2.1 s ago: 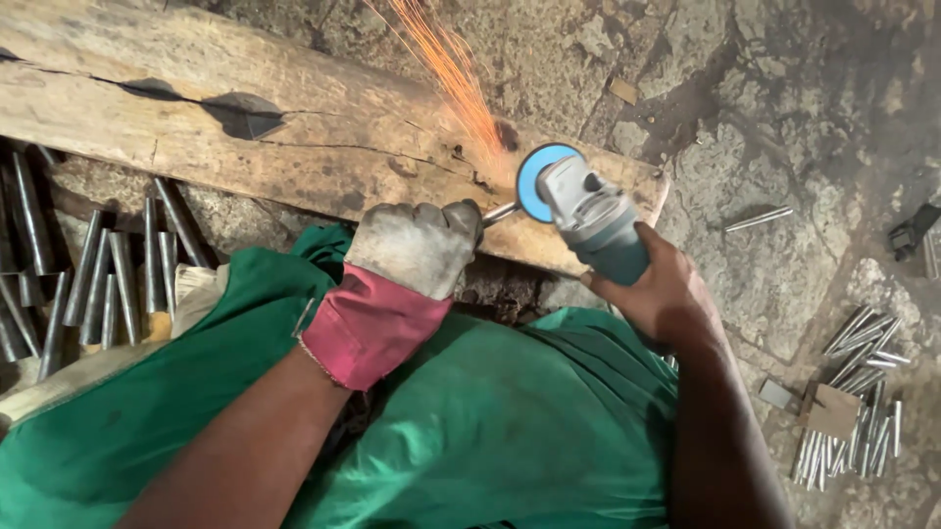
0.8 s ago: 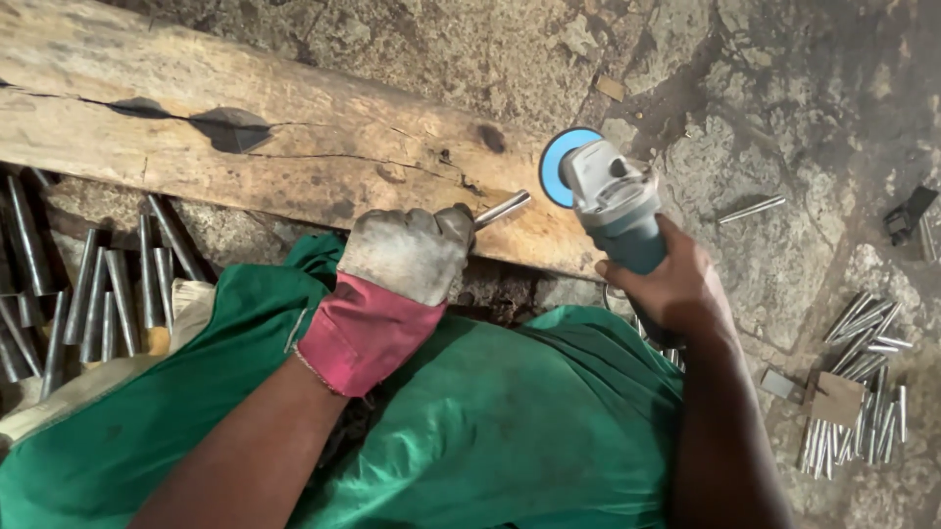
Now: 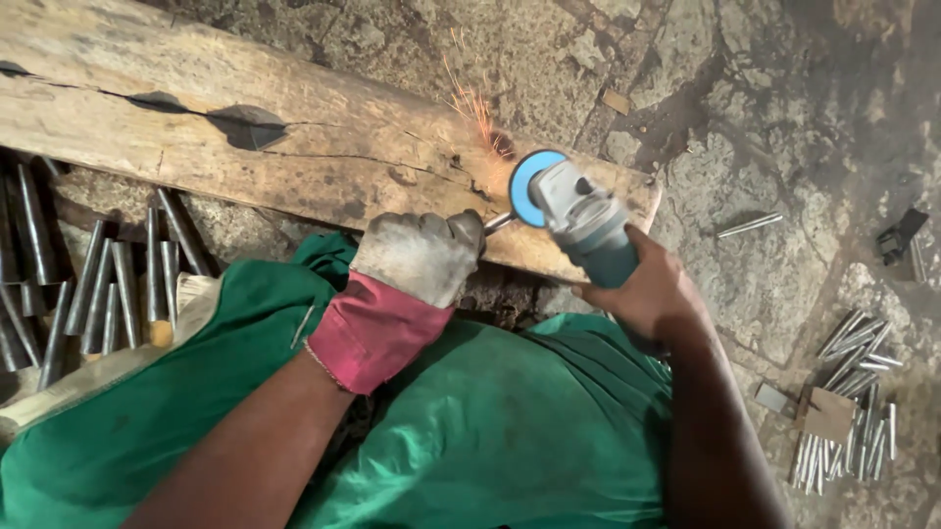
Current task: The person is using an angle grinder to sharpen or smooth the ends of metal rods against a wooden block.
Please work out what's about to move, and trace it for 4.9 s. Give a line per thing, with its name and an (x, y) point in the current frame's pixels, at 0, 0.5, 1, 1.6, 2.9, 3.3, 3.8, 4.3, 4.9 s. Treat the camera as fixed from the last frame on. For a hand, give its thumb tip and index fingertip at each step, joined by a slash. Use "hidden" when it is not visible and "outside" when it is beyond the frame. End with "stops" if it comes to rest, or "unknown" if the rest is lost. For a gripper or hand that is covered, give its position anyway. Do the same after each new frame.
teal angle grinder with blue disc: (584, 222) (608, 214) (572, 223) (571, 225) (582, 220) (596, 229) (583, 204) (693, 157) (744, 156)
tapered steel rod: (487, 226) (491, 226) (490, 229) (492, 226) (497, 227) (489, 210) (484, 212) (452, 200) (397, 119)
left hand: (458, 244)/(446, 239) (461, 239)/(447, 240) (460, 242)/(444, 247) (460, 242)/(445, 245) (459, 245)/(447, 244) (453, 240)/(438, 240) (448, 244)/(438, 237) (395, 199)/(401, 227) (283, 288)/(298, 298)
right hand: (577, 289)/(625, 226) (594, 275)/(644, 215) (579, 292)/(621, 228) (579, 292)/(625, 225) (584, 293)/(622, 227) (600, 299)/(633, 235) (576, 270)/(620, 205) (635, 205)/(675, 169) (701, 173)/(711, 156)

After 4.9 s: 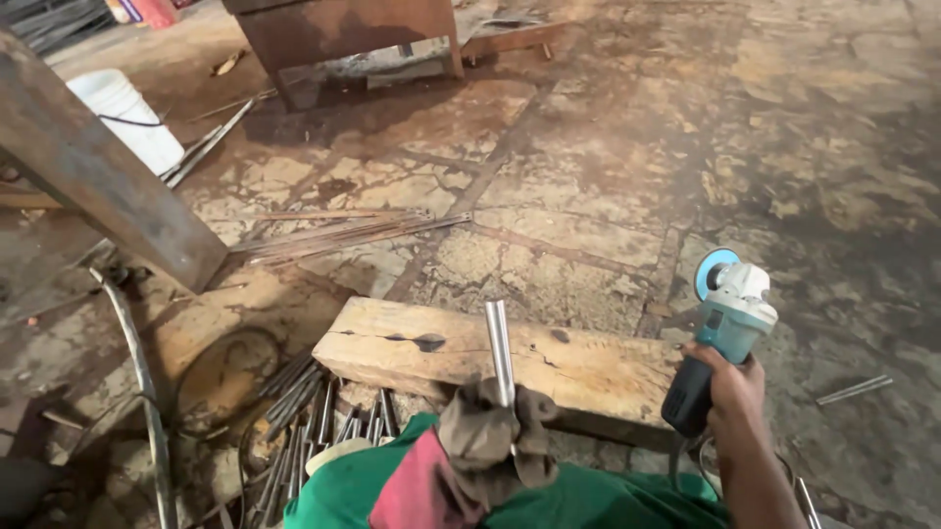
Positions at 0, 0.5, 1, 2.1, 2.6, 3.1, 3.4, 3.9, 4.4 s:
teal angle grinder with blue disc: (720, 331) (740, 337) (746, 348) (755, 368) (743, 366) (741, 360) (745, 349) (736, 340) (739, 333)
tapered steel rod: (501, 367) (521, 418) (509, 394) (514, 458) (525, 454) (537, 449) (544, 446) (549, 351) (516, 373)
left hand: (449, 472)/(458, 483) (459, 450)/(467, 458) (503, 388)/(508, 396) (502, 420)/(493, 431) (501, 521)/(503, 521) (536, 489)/(541, 469) (529, 450)/(528, 451) (533, 353)/(529, 360) (523, 361)/(503, 362)
right hand: (692, 349)/(703, 338) (708, 354)/(720, 346) (716, 358)/(725, 352) (722, 385)/(737, 376) (714, 387)/(730, 379) (712, 376)/(728, 369) (716, 359)/(728, 356) (713, 353)/(721, 346) (706, 354)/(725, 341)

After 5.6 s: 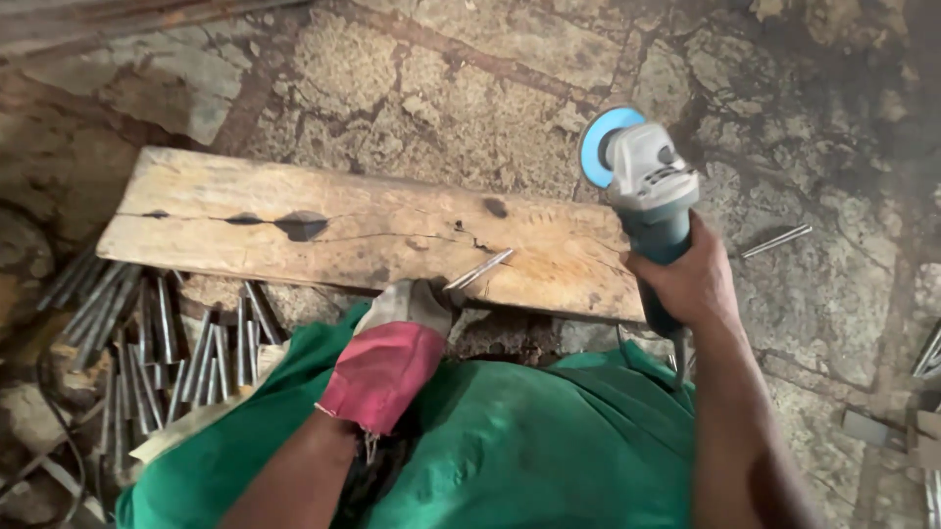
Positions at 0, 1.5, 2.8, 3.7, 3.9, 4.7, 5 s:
teal angle grinder with blue disc: (651, 209) (560, 268) (590, 253) (557, 265) (565, 255) (577, 249) (555, 261)
left hand: (457, 285)/(441, 286) (431, 311)/(428, 322) (429, 316)/(430, 324) (427, 295)/(430, 305) (430, 298)/(433, 304) (437, 307)/(439, 304) (436, 313)/(439, 306)
right hand: (630, 253)/(662, 217) (571, 325)/(603, 269) (591, 310)/(627, 253) (572, 320)/(605, 261) (573, 313)/(608, 256) (579, 308)/(618, 250) (569, 318)/(608, 258)

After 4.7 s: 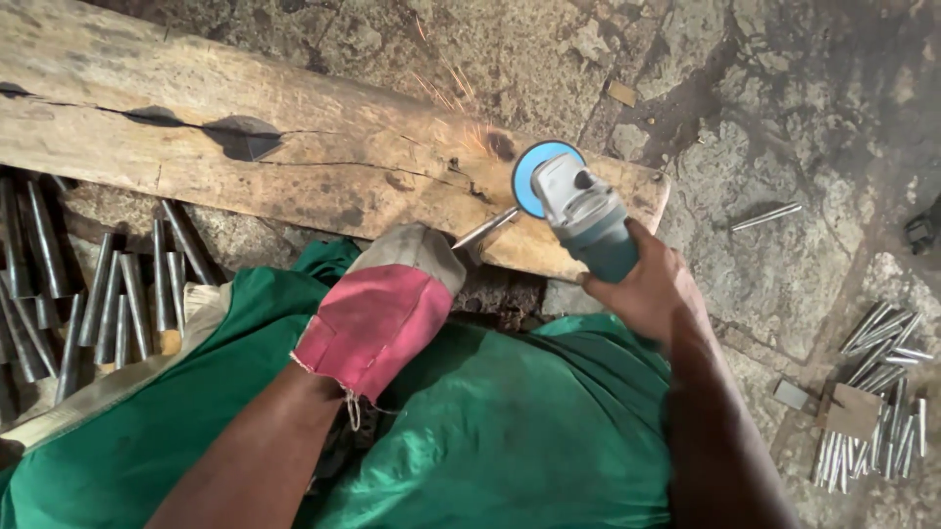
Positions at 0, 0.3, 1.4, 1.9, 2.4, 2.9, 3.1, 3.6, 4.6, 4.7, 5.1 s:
teal angle grinder with blue disc: (587, 216) (561, 227) (590, 212) (615, 213) (560, 229) (576, 222) (557, 233) (571, 229) (603, 214) (595, 215) (583, 221)
left hand: (438, 282)/(435, 275) (438, 290)/(438, 279) (456, 255)/(446, 264) (456, 259)/(444, 263) (456, 253)/(444, 260) (450, 261)/(439, 263) (451, 258)/(443, 259) (451, 266)/(444, 266) stops
right hand: (583, 286)/(629, 223) (574, 297)/(618, 232) (580, 283)/(630, 219) (601, 274)/(654, 214) (571, 296)/(616, 229) (577, 287)/(628, 221) (571, 299)/(613, 231) (577, 294)/(618, 231) (596, 276)/(641, 217) (593, 283)/(639, 219) (584, 292)/(628, 225)

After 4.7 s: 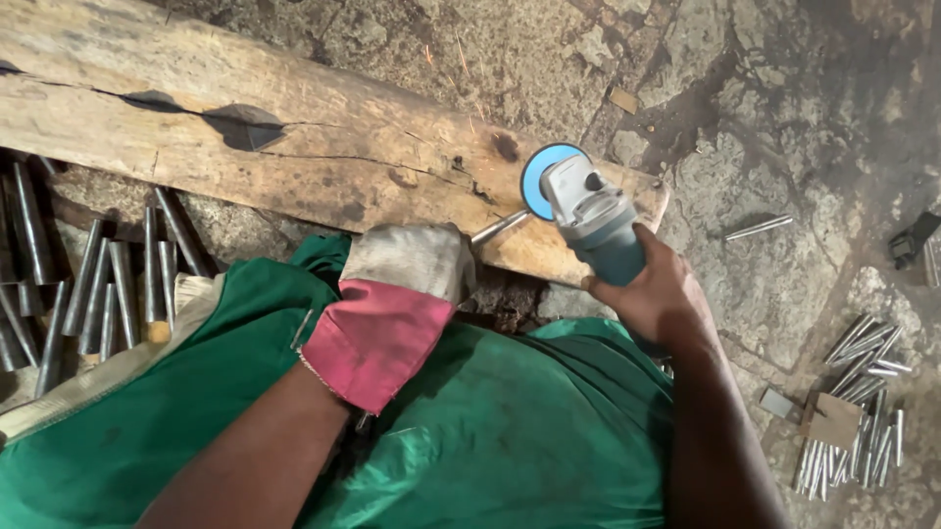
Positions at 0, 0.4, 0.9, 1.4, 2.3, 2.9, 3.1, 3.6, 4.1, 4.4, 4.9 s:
teal angle grinder with blue disc: (594, 219) (582, 224) (560, 234) (591, 218) (570, 230) (596, 225) (564, 235) (595, 225) (594, 224) (569, 227) (598, 219)
left hand: (451, 271)/(448, 274) (449, 267)/(443, 261) (452, 267)/(440, 260) (457, 272)/(453, 272) (451, 264)/(442, 256) (456, 269)/(443, 254) (455, 268)/(446, 252) (463, 263)/(450, 254) (463, 262)/(443, 248) stops
right hand: (590, 286)/(636, 224) (582, 295)/(626, 229) (574, 302)/(618, 234) (583, 285)/(629, 220) (575, 298)/(624, 229) (588, 286)/(636, 224) (573, 300)/(614, 234) (590, 290)/(634, 226) (584, 293)/(632, 231) (571, 291)/(619, 227) (588, 284)/(631, 227)

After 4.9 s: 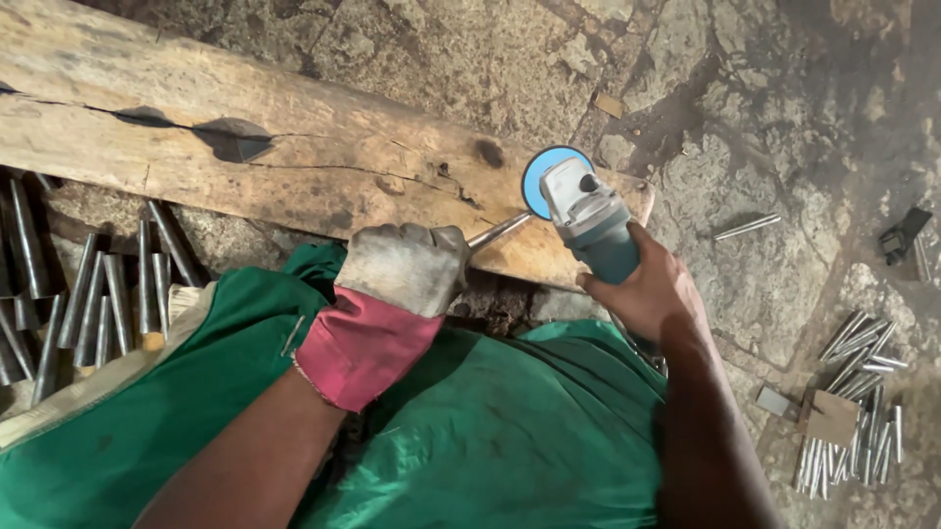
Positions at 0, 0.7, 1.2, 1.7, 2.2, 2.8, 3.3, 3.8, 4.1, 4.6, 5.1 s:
teal angle grinder with blue disc: (591, 219) (599, 223) (564, 237) (562, 235) (607, 222) (564, 242) (594, 236) (589, 233) (561, 243) (609, 231) (570, 238)
right hand: (582, 284)/(624, 226) (587, 289)/(634, 227) (573, 307)/(612, 241) (570, 301)/(616, 232) (599, 282)/(645, 225) (574, 307)/(617, 241) (593, 297)/(636, 235) (591, 301)/(627, 241) (580, 310)/(607, 244) (608, 296)/(652, 234) (582, 302)/(617, 235)

